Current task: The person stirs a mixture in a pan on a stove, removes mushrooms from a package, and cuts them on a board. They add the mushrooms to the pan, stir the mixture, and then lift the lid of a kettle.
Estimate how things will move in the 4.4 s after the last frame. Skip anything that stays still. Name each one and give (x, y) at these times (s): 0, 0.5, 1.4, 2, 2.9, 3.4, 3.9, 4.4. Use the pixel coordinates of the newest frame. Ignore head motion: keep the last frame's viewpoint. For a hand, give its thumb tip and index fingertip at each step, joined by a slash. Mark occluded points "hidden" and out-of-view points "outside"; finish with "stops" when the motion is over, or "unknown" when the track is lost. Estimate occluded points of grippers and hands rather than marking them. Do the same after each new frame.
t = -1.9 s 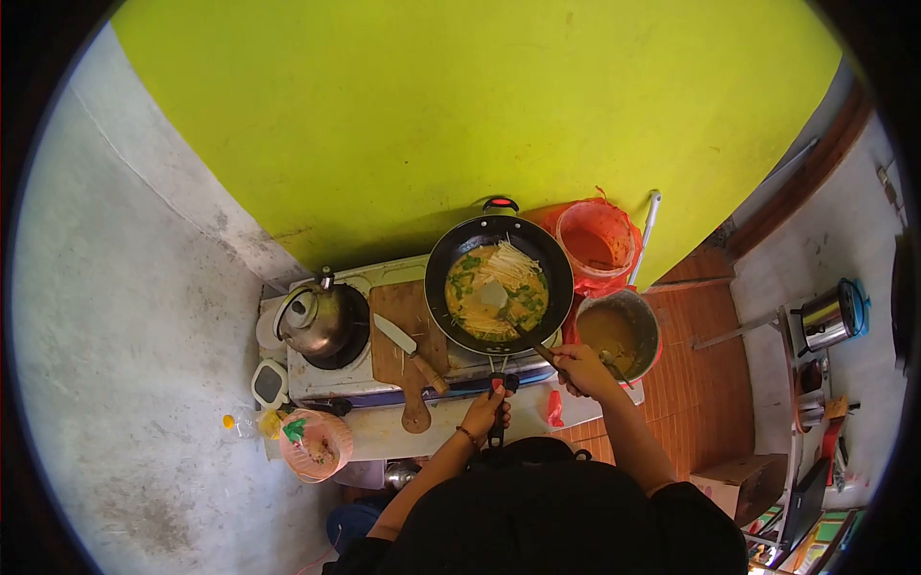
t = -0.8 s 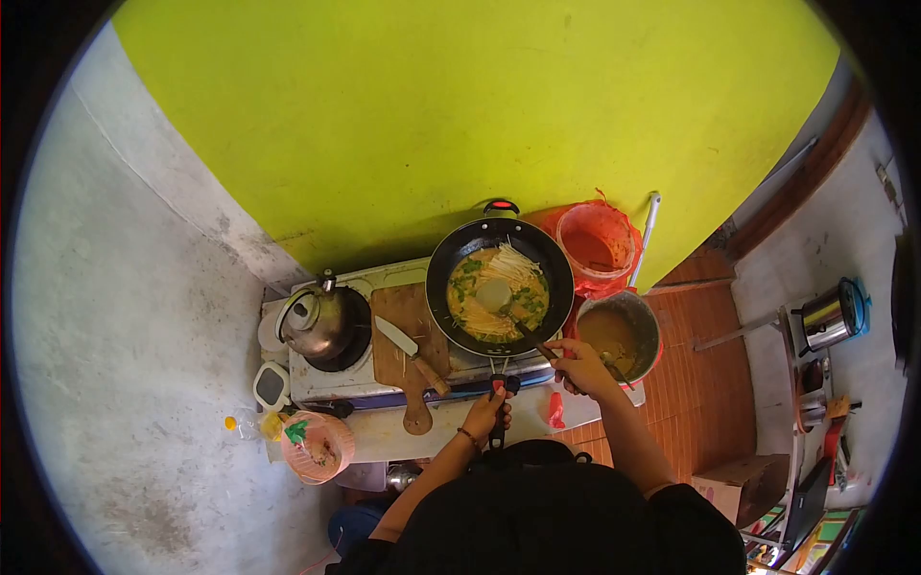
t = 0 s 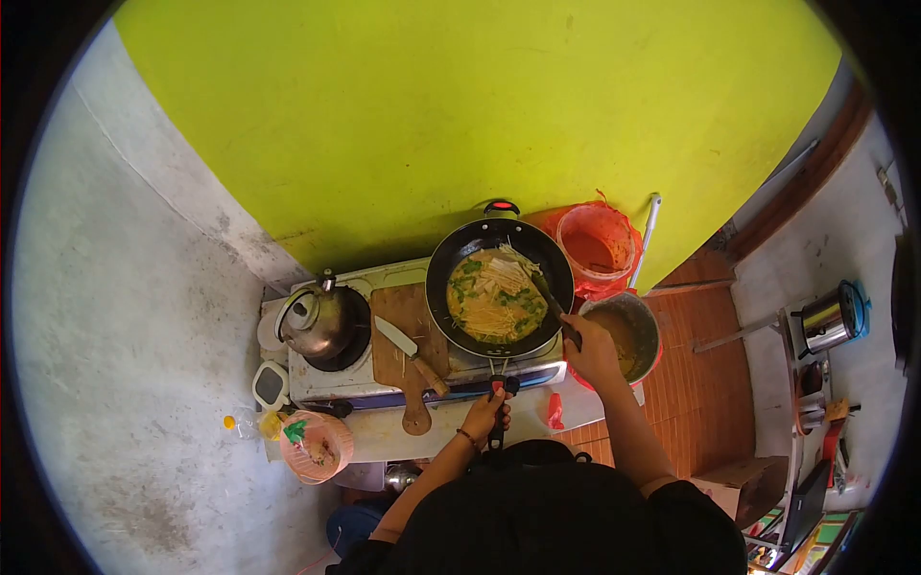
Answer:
metal spatula with dark handle: (545, 295) (548, 290) (539, 300) (530, 307) (538, 292) (542, 293) (540, 292) (533, 302)
right hand: (571, 339)/(567, 316) (573, 334)/(566, 313) (573, 343)/(560, 325) (568, 347)/(553, 330) (569, 330)/(559, 311) (573, 332)/(561, 313) (567, 332)/(559, 310) (565, 346)/(557, 325)

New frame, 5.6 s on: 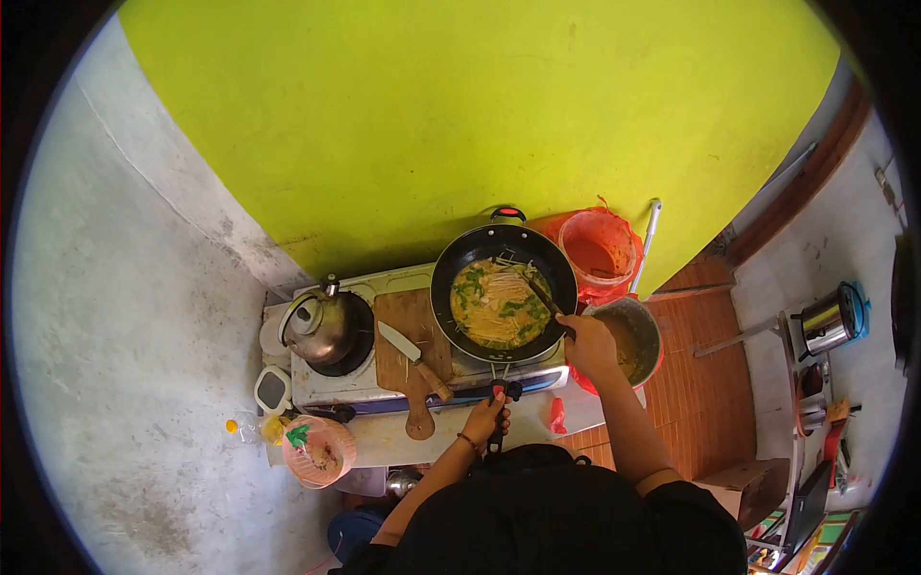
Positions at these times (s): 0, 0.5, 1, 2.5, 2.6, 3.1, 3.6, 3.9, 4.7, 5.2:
metal spatula with dark handle: (541, 295) (538, 285) (542, 281) (535, 316) (537, 313) (547, 279) (531, 322) (534, 324) (555, 312) (501, 321)
right hand: (572, 339)/(561, 319) (562, 324)/(562, 304) (567, 326)/(567, 306) (564, 343)/(556, 334) (564, 343)/(558, 331) (571, 327)/(570, 303) (564, 351)/(555, 343) (566, 352)/(555, 341) (586, 354)/(586, 331) (528, 348)/(520, 338)

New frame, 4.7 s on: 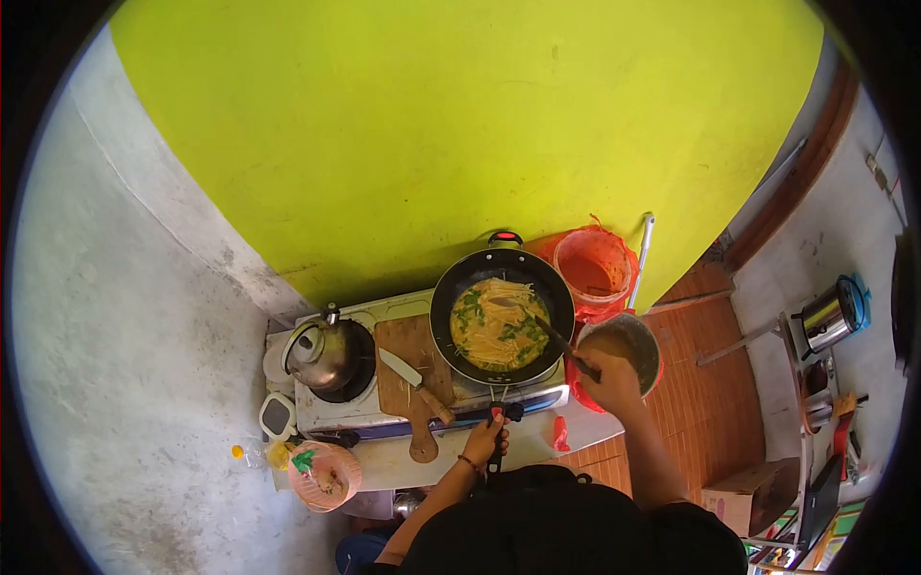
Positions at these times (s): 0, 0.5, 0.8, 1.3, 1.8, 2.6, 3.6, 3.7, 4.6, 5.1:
metal spatula with dark handle: (550, 333) (498, 345) (501, 347) (518, 325) (560, 311) (510, 343) (559, 291) (570, 301) (560, 358) (566, 331)
right hand: (582, 373)/(581, 350) (526, 370)/(517, 360) (527, 366)/(519, 361) (554, 362)/(544, 349) (601, 361)/(596, 340) (539, 362)/(528, 355) (588, 340)/(585, 319) (599, 350)/(596, 329) (586, 375)/(579, 373) (605, 365)/(594, 349)

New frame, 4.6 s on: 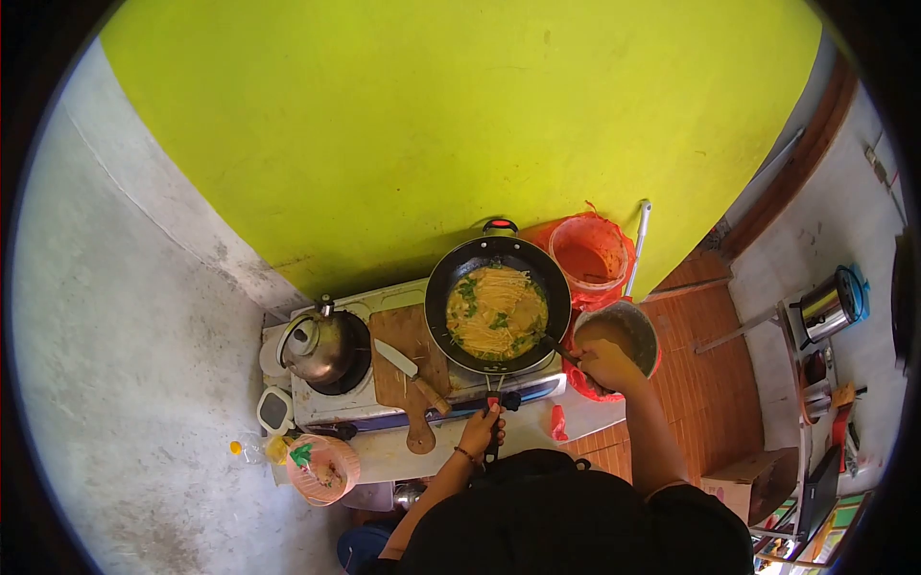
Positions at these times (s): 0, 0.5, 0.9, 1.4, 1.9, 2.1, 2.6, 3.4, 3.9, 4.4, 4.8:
metal spatula with dark handle: (555, 346) (561, 319) (546, 290) (535, 318) (534, 308) (547, 297) (547, 303) (550, 306) (538, 306) (526, 316) (512, 327)
left hand: (496, 404)/(504, 412) (496, 405)/(504, 412) (496, 404)/(504, 412) (496, 404)/(506, 413) (496, 403)/(505, 412) (495, 403)/(504, 413) (494, 403)/(504, 412) (494, 404)/(502, 412) (494, 403)/(503, 412) (495, 405)/(498, 415) (494, 396)/(480, 394)
right hand: (582, 364)/(576, 362) (602, 354)/(590, 337) (581, 334)/(581, 310) (572, 353)/(564, 333) (570, 343)/(563, 326) (573, 335)/(571, 317) (576, 340)/(570, 325) (582, 342)/(574, 328) (566, 346)/(558, 327) (559, 359)/(552, 342) (529, 383)/(533, 361)

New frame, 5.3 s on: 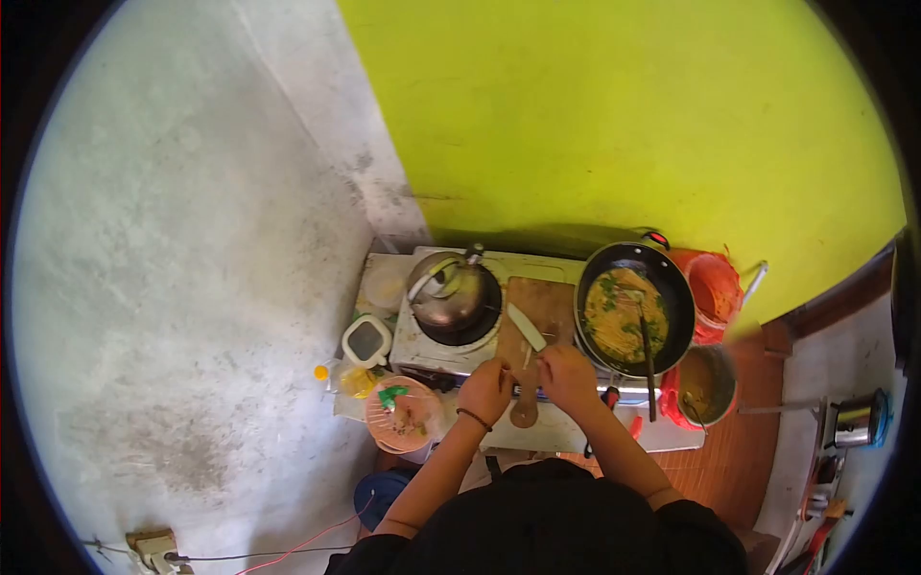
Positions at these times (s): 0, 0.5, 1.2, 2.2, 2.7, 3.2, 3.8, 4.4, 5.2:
stainless steel kettle: (450, 293) (444, 289) (459, 296) (571, 321) (575, 313) (574, 313) (574, 315) (573, 324) (505, 323)
left hand: (513, 371)/(506, 367) (435, 284)/(422, 268) (454, 268)/(438, 274) (642, 301)/(624, 292) (650, 302)/(631, 289) (652, 304)/(633, 290) (649, 304)/(628, 291) (635, 298)/(613, 285) (507, 283)/(488, 284)
right hand: (542, 364)/(546, 360) (462, 305)/(463, 303) (517, 284)/(518, 275) (637, 303)/(638, 298) (640, 302)/(639, 298) (640, 303)/(640, 299) (639, 301)/(638, 298) (640, 299)/(640, 294) (557, 276)/(558, 272)

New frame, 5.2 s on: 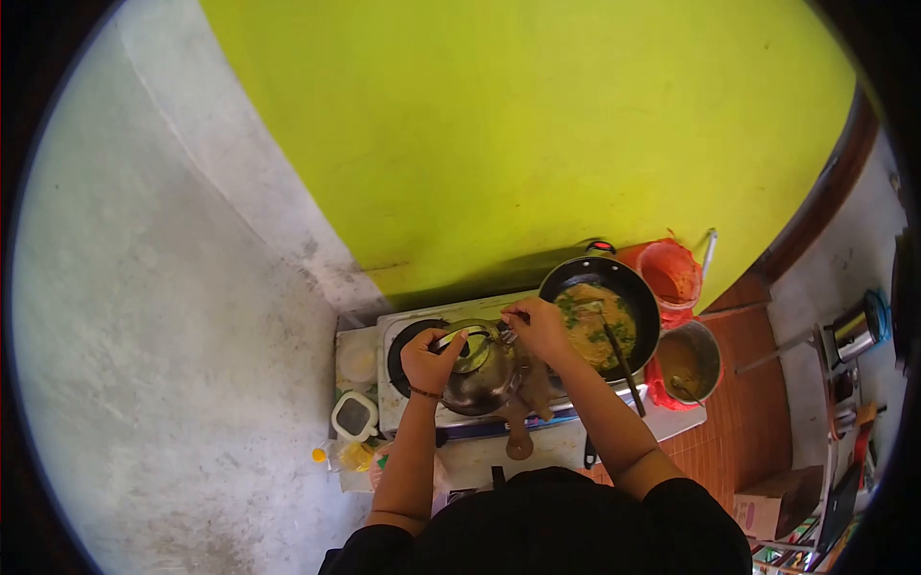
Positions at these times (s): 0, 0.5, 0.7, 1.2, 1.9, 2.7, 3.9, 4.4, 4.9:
metal spatula with dark handle: (614, 344) (614, 344) (614, 344) (614, 344) (614, 344) (608, 336) (606, 301) (607, 323) (603, 352)
stainless steel kettle: (475, 369) (420, 363) (420, 359) (420, 353) (421, 353) (436, 353) stops
left hand: (462, 334)/(446, 339) (399, 344)/(386, 344) (400, 339)/(386, 338) (408, 339)/(395, 336) (416, 338)/(407, 326) (594, 390)/(587, 382) (600, 411)/(598, 425) (595, 407)/(595, 422) (597, 402)/(598, 419)
right hand: (508, 315)/(508, 310) (431, 318)/(429, 314) (430, 314)/(428, 311) (442, 316)/(439, 311) (448, 328)/(447, 320) (614, 375)/(613, 366) (648, 328)/(644, 313) (656, 348)/(646, 330) (654, 375)/(645, 357)

